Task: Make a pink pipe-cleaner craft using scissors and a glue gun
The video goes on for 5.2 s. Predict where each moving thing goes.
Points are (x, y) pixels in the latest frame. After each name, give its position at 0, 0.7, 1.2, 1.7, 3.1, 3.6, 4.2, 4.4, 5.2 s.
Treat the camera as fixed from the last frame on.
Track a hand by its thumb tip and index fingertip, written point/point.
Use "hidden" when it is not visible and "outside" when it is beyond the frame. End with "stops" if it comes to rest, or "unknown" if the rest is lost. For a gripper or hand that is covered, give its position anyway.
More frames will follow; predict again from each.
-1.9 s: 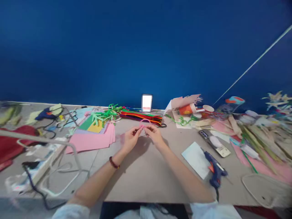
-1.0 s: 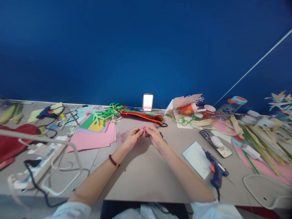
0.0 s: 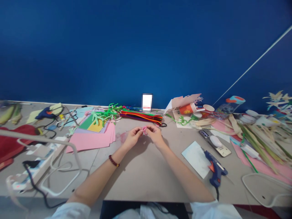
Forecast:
pink pipe-cleaner craft: (145, 130) (145, 130) (145, 129) (146, 124) stops
left hand: (144, 130)/(144, 133) (142, 131)/(144, 131) (143, 131)/(145, 133) (142, 128)/(145, 128) (148, 123)/(147, 124) (146, 121)/(145, 121) (144, 120)/(145, 118) (145, 121)/(145, 120) (144, 120)/(146, 121)
right hand: (145, 128)/(144, 128) (144, 129)/(144, 129) (144, 130)/(144, 129) (149, 122)/(147, 122) (150, 122)/(147, 123) (150, 119)/(149, 118) (149, 120)/(147, 121) (148, 120)/(146, 121) (146, 120)/(147, 121)

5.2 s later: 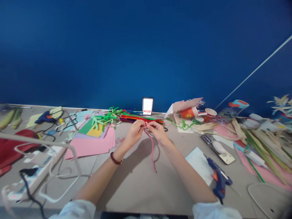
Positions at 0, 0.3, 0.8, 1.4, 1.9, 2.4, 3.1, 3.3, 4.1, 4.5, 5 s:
left hand: (145, 126)/(146, 127) (146, 127)/(148, 127) (149, 130)/(148, 133) (149, 130)/(147, 131) (149, 131)/(149, 133) (149, 128)/(150, 130) (149, 129)/(150, 130) (148, 128)/(150, 128) (149, 127)/(150, 127) (151, 128)/(148, 132) (150, 128)/(149, 131)

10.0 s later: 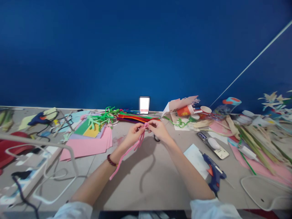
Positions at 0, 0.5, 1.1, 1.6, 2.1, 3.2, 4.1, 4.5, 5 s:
left hand: (146, 127)/(147, 128) (146, 127)/(145, 128) (143, 124)/(143, 127) (143, 125)/(145, 127) (141, 125)/(144, 125) (142, 125)/(144, 127) (141, 127)/(144, 127) (142, 127)/(145, 124) (145, 127)/(146, 122)
right hand: (146, 125)/(146, 125) (147, 124)/(146, 126) (145, 124)/(143, 123) (144, 122)/(144, 125) (147, 120)/(146, 123) (146, 122)/(145, 125) (147, 121)/(148, 125) (150, 121)/(151, 124) (145, 123)/(146, 119)

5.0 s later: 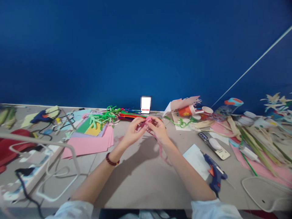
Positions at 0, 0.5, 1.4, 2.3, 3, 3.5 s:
left hand: (147, 126)/(148, 121) (145, 124)/(144, 124) (147, 126)/(146, 130) (146, 127)/(146, 129) (147, 125)/(147, 126) (147, 125)/(148, 126)
right hand: (147, 122)/(148, 119) (147, 122)/(146, 121) (148, 123)/(148, 125) stops

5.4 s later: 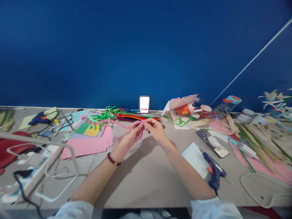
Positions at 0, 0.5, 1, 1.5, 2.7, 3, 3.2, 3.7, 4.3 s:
right hand: (145, 123)/(145, 124) (145, 123)/(145, 125) (146, 122)/(148, 126) (149, 119)/(150, 124) (147, 125)/(144, 121) (148, 125)/(146, 124) (148, 125)/(147, 124) (147, 124)/(146, 124) (146, 125)/(144, 122)

